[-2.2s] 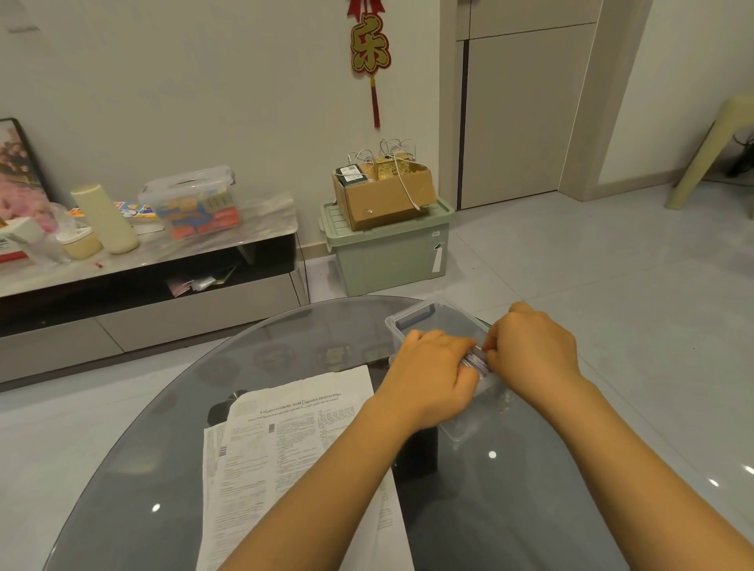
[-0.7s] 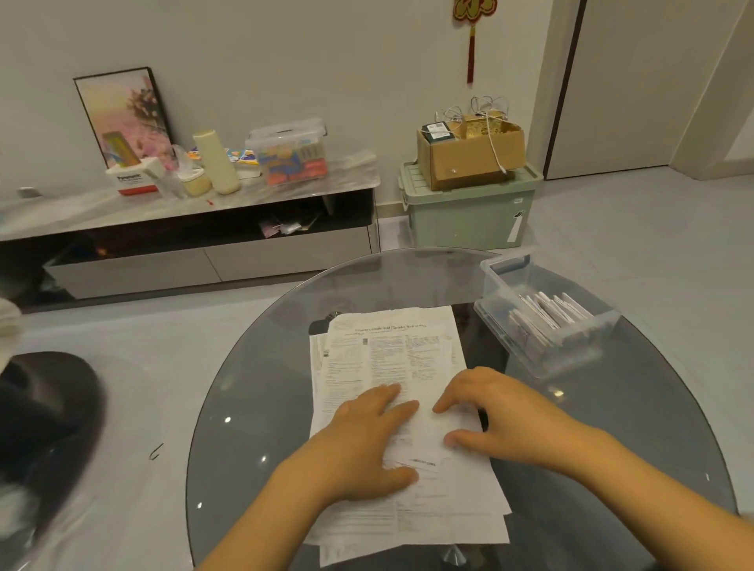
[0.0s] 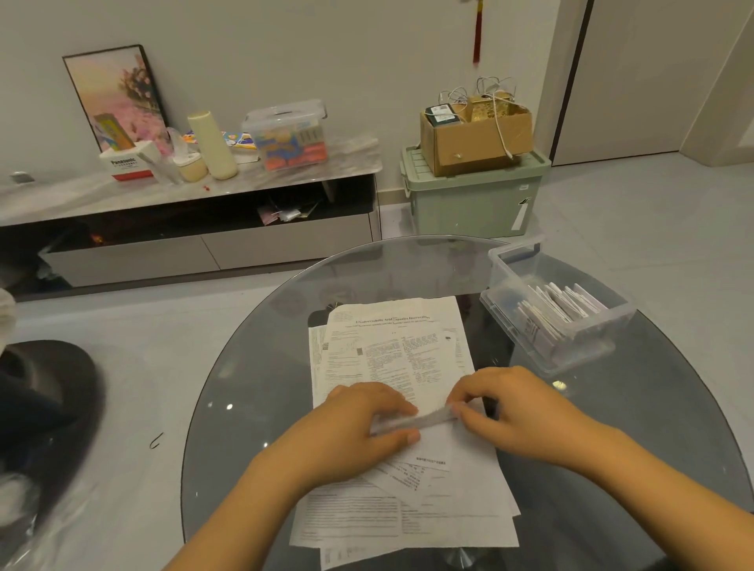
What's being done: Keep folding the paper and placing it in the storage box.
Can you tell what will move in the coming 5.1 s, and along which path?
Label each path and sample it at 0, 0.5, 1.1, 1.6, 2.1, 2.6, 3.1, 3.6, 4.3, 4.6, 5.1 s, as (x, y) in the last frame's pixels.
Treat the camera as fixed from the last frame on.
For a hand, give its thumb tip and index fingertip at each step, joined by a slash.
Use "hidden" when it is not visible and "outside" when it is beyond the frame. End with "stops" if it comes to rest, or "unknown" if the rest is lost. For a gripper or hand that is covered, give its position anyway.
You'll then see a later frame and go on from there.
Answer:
small printed leaflet with QR code: (411, 379) (417, 396) (409, 395) (416, 397) (417, 391) (416, 391) (415, 387) (426, 435) (424, 431) (422, 415) (407, 395)
left hand: (419, 426)/(420, 404) (398, 382)/(387, 396) (411, 417)/(399, 358) (420, 418)/(421, 382) (412, 405)/(419, 403) (396, 392)/(391, 386) (383, 391)/(392, 387) (442, 460)/(432, 401) (432, 435)/(427, 420) (420, 407)/(405, 420) (414, 402)/(410, 363)
right hand: (449, 402)/(443, 408) (434, 400)/(431, 342) (427, 396)/(417, 366) (434, 412)/(432, 413) (436, 407)/(431, 412) (434, 388)/(426, 362) (438, 387)/(427, 362) (442, 428)/(436, 419) (428, 408)/(437, 427) (431, 426)/(432, 420) (417, 402)/(429, 400)

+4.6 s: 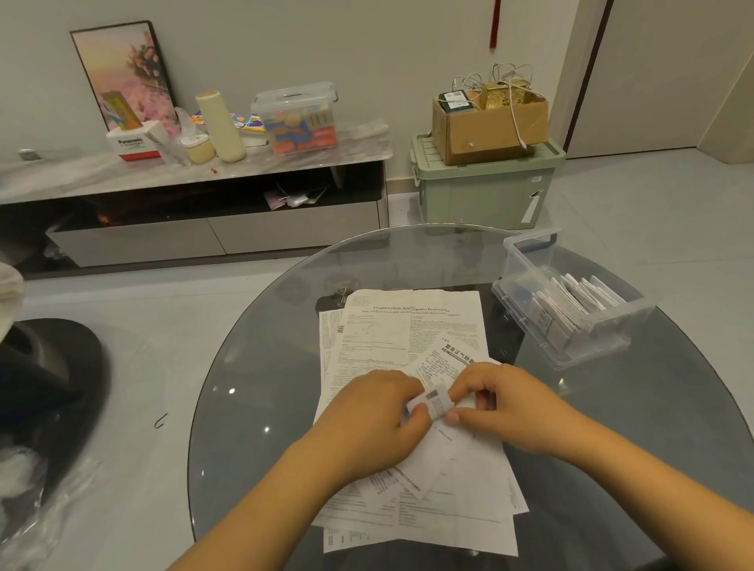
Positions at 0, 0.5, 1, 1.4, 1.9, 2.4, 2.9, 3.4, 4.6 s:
small printed leaflet with QR code: (431, 404) (416, 383) (408, 380) (432, 377) (493, 303) (580, 245) (620, 246) (605, 274) hidden
left hand: (430, 396)/(415, 408) (423, 391)/(420, 351) (419, 395)/(418, 346) (427, 364)/(428, 361) (475, 292)/(474, 291) (558, 232)/(560, 233) (597, 270)/(617, 264) (614, 288)/(613, 295) (500, 351)/(520, 312)
right hand: (440, 415)/(442, 408) (426, 390)/(439, 389) (425, 388)/(427, 374) (438, 377)/(443, 379) (491, 332)/(492, 305) (595, 261)/(592, 254) (641, 249)/(634, 247) (636, 272)/(624, 274) (530, 314)/(519, 300)

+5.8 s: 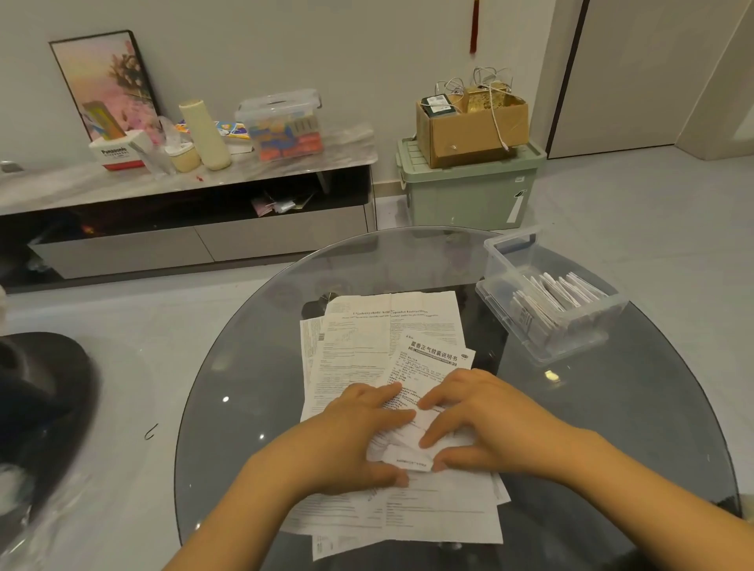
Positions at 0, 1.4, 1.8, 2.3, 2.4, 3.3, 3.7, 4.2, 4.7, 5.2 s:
small leaflet with bold Chinese heading: (417, 398) (419, 396) (418, 403) (418, 379) (416, 375) (420, 401) (408, 384) (398, 396) (391, 393) (420, 374)
left hand: (410, 473)/(420, 401) (405, 421)/(386, 332) (414, 425)/(421, 373) (403, 375)/(406, 346) (401, 377)/(399, 335) (442, 403)/(431, 377) (411, 390)/(414, 354) (404, 397)/(407, 377) (398, 399)/(405, 381) (413, 359)/(420, 360)
right hand: (423, 462)/(407, 433) (437, 424)/(440, 324) (428, 429)/(412, 382) (439, 375)/(432, 364) (441, 374)/(433, 348) (440, 392)/(419, 385) (422, 394)/(400, 356) (403, 406)/(395, 375) (407, 389)/(417, 403) (426, 368)/(423, 363)

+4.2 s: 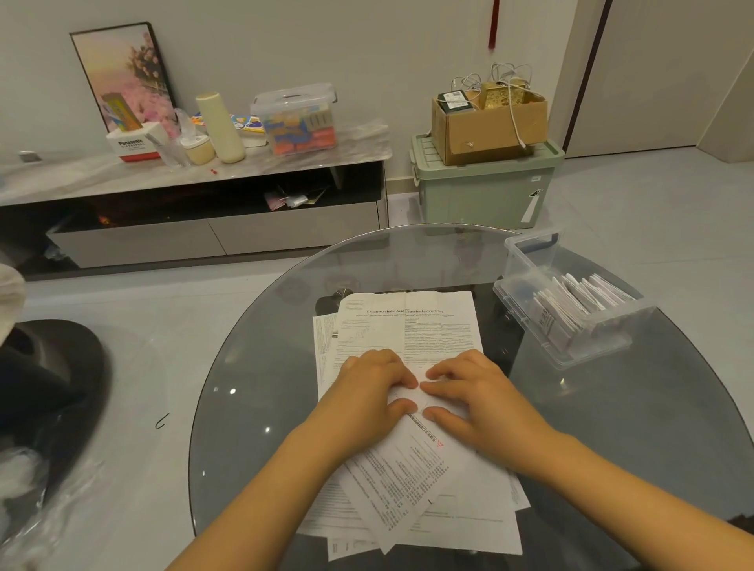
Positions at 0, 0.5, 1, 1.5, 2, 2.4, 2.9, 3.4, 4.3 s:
small leaflet with bold Chinese heading: (415, 394) (407, 391) (438, 373) (529, 307) (630, 248) (625, 264) (614, 284) hidden hidden
small leaflet with red logo: (398, 463) (398, 463) (398, 463) (398, 463) (398, 463) hidden hidden hidden (434, 457)
left hand: (419, 396)/(422, 375) (414, 398)/(421, 380) (431, 357)/(438, 359) (521, 287)/(523, 290) (591, 271)/(605, 270) (613, 287)/(609, 293) (600, 288)/(616, 274) (600, 288)/(616, 268) (440, 460)/(440, 401)
right hand: (419, 405)/(410, 373) (424, 388)/(433, 403) (444, 367)/(441, 362) (545, 301)/(546, 305) (660, 245)/(652, 250) (659, 263)/(648, 269) (631, 275)/(626, 280) (631, 277)/(619, 273) (475, 415)/(462, 392)

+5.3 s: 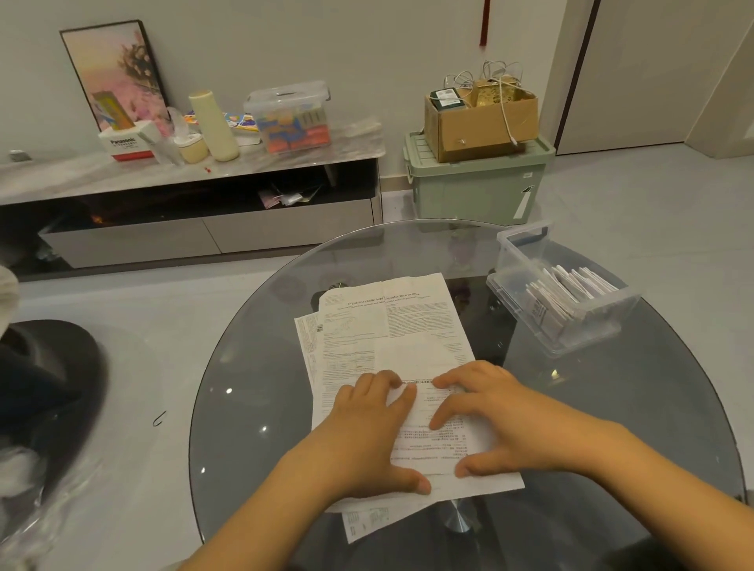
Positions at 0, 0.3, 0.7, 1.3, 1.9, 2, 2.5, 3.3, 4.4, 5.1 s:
small leaflet with red logo: (422, 412) (426, 406) (423, 399) (420, 379) (426, 386) (427, 385) (423, 380) (428, 381) (405, 377) (418, 370)
left hand: (434, 475)/(422, 371) (439, 455)/(445, 391) (435, 460)/(441, 404) (410, 391)/(393, 362) (427, 415)/(425, 363) (426, 408)/(426, 363) (397, 371)/(406, 362) (418, 382)/(422, 364) (399, 372)/(392, 342) (408, 361)/(422, 352)
right hand: (448, 470)/(422, 418) (447, 477)/(425, 423) (444, 439)/(433, 426) (435, 387)/(441, 332) (441, 399)/(423, 357) (437, 412)/(423, 359) (434, 373)/(439, 360) (440, 374)/(452, 367) (412, 400)/(400, 368) (424, 375)/(423, 378)

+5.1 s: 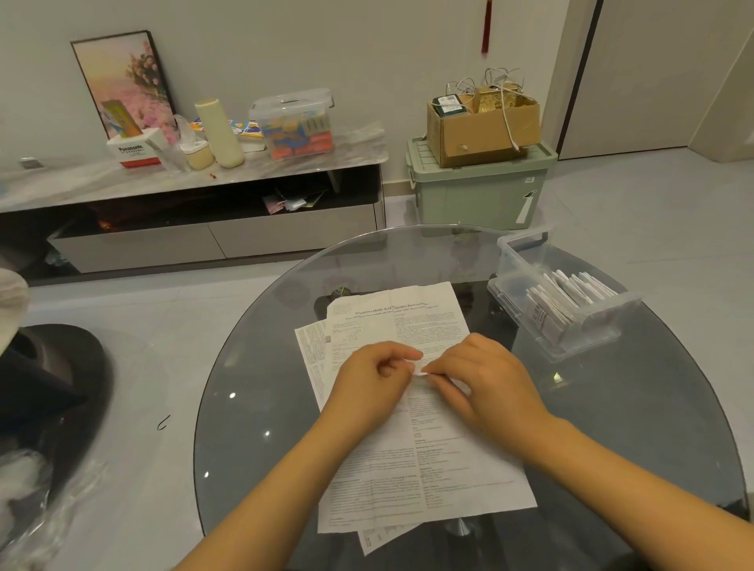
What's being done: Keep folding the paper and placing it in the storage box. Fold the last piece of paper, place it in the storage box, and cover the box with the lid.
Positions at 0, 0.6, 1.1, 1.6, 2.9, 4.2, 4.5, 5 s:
small leaflet with red logo: (419, 370) (501, 317) (608, 244) (614, 252) hidden hidden hidden hidden
large printed instruction sheet: (412, 400) (412, 400) (412, 400) (412, 400) (412, 400) (412, 400) (406, 387) (403, 371)
left hand: (410, 362)/(424, 353) (483, 301)/(489, 304) (563, 242)/(570, 230) (603, 276)/(601, 279) (557, 284)/(575, 262) (447, 510)/(452, 389) (450, 503)/(463, 398) (429, 434)/(429, 445)
right hand: (426, 375)/(425, 378) (506, 299)/(497, 295) (627, 234)/(619, 235) (638, 252)/(629, 261) (577, 266)/(573, 255) (473, 499)/(439, 442) (459, 481)/(444, 456) (459, 464)/(452, 444)

